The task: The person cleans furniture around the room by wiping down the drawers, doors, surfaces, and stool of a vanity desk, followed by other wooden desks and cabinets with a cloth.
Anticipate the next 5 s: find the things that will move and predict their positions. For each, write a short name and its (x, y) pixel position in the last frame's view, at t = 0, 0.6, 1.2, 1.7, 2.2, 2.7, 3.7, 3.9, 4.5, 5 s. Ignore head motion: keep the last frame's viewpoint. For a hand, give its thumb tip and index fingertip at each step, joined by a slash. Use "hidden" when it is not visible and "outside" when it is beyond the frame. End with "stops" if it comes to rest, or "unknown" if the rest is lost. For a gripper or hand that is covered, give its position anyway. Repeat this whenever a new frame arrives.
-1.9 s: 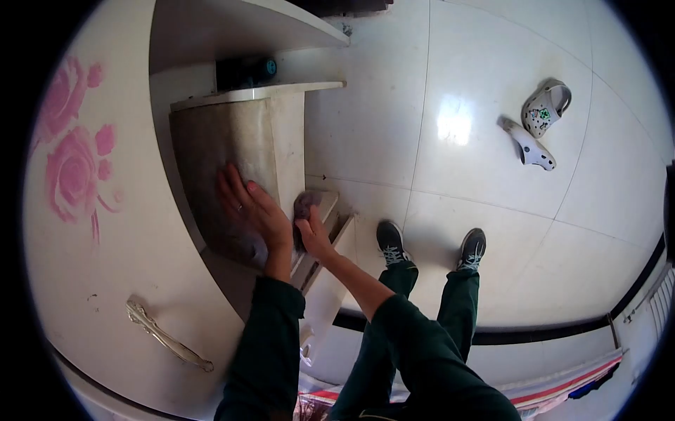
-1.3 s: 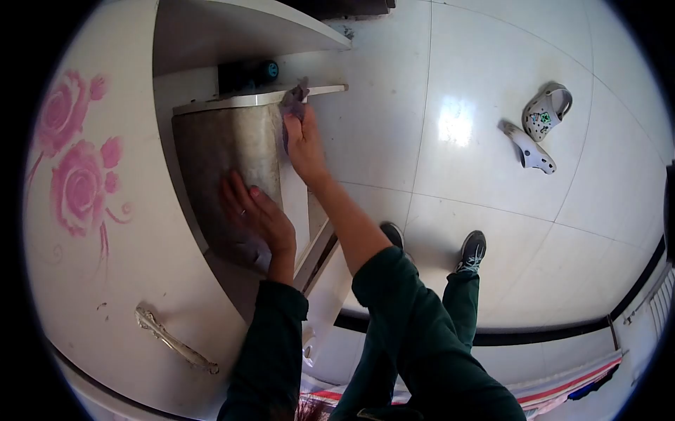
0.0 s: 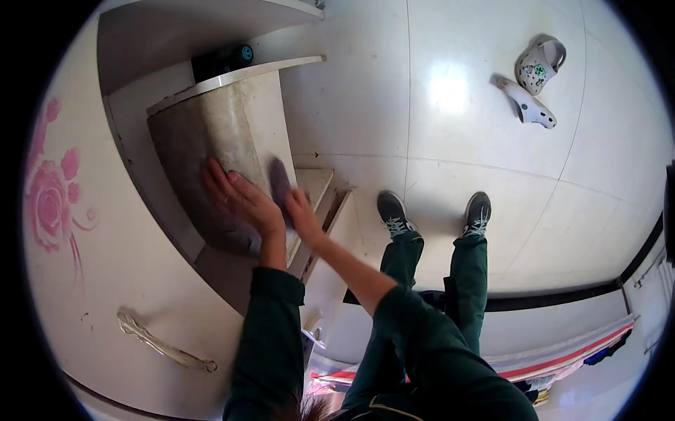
purple-grey cleaning cloth: (280, 183) (325, 199) (322, 188) (315, 178) (317, 180) (319, 174) (356, 213) (432, 251) (479, 408) outside
left hand: (233, 172)/(212, 157) (236, 173)/(213, 160) (233, 169)/(213, 154) (231, 163)/(209, 156) (244, 147)/(215, 144) (237, 153)/(209, 146) (233, 172)/(211, 159) (229, 178)/(209, 163) (468, 392)/(466, 371) outside
right hand: (285, 194)/(280, 193) (321, 211)/(322, 207) (316, 214)/(308, 204) (300, 203)/(291, 196) (298, 203)/(286, 197) (301, 198)/(294, 193) (362, 202)/(360, 200) (446, 238)/(434, 235) outside unknown

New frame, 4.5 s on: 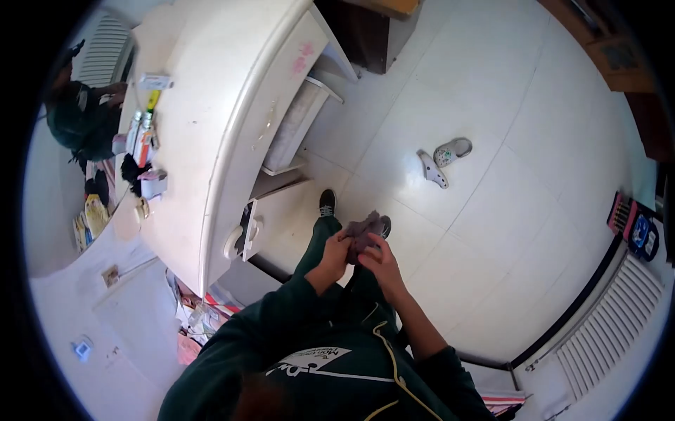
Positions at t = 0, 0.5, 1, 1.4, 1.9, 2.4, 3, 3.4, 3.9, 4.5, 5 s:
purple-grey cleaning cloth: (362, 234) (322, 196) (345, 2) outside (395, 14) (382, 46) (404, 35) (376, 68) (415, 2) (395, 57) (385, 38)
left hand: (355, 239)/(356, 226) (321, 192)/(322, 184) (346, 13)/(337, 0) outside (402, 25)/(398, 18) (388, 52)/(392, 45) (406, 45)/(407, 40) (384, 74)/(382, 69) (418, 9)/(417, 2) (389, 51)/(387, 49) (386, 38)/(388, 36)
right hand: (364, 253)/(375, 234) (439, 216)/(435, 208) (496, 107)/(485, 102) (576, 103)/(568, 101) (580, 106)/(573, 108) (554, 103)/(549, 107) (541, 96)/(537, 99) (547, 104)/(542, 107) (560, 83)/(554, 86) (567, 75)/(560, 77) (566, 87)/(561, 89)

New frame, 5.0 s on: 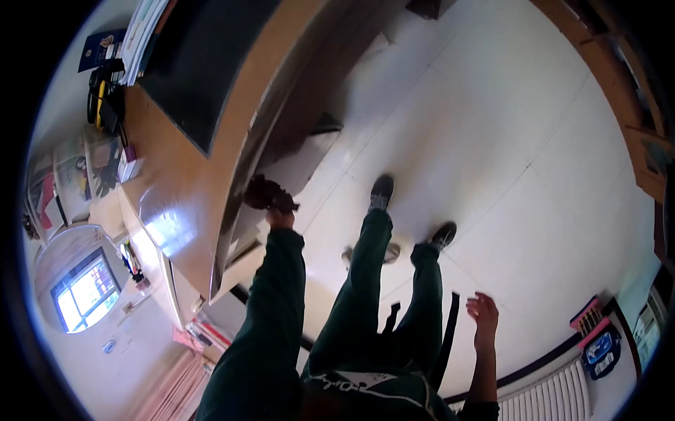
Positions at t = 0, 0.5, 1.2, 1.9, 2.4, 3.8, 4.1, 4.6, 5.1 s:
purple-grey cleaning cloth: (268, 195) (312, 132) outside hidden hidden hidden hidden hidden hidden
left hand: (269, 195)/(274, 188) (317, 166)/(322, 142) (417, 5)/(409, 4) unknown
right hand: (480, 300)/(476, 294) (482, 307)/(478, 296) (611, 283)/(608, 272) (663, 153)/(657, 144) unknown

